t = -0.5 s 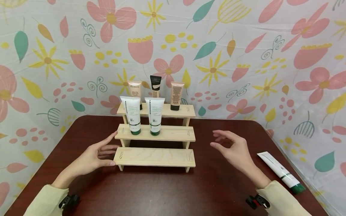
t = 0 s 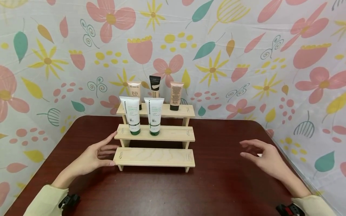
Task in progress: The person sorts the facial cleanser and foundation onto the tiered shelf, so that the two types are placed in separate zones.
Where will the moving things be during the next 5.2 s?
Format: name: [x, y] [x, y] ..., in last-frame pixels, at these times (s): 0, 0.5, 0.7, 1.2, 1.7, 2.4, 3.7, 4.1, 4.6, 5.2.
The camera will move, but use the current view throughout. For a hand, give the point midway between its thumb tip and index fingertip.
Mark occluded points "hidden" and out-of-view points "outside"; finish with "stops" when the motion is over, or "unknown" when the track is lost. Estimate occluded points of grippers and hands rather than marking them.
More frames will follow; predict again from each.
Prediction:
white cleanser tube with green cap: [280, 171] [280, 171] [281, 172] [281, 172] [277, 171] [268, 170] [264, 171] [253, 167] [239, 157] [218, 143]
right hand: [246, 149] [278, 162] [285, 166] [287, 166] [284, 167] [275, 166] [273, 171] [262, 168] [246, 160] [224, 146]

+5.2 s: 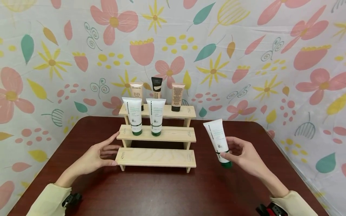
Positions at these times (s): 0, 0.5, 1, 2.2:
white cleanser tube with green cap: [218, 143] [202, 131] [190, 117] [178, 116]
right hand: [225, 147] [206, 134] [194, 123] [183, 122]

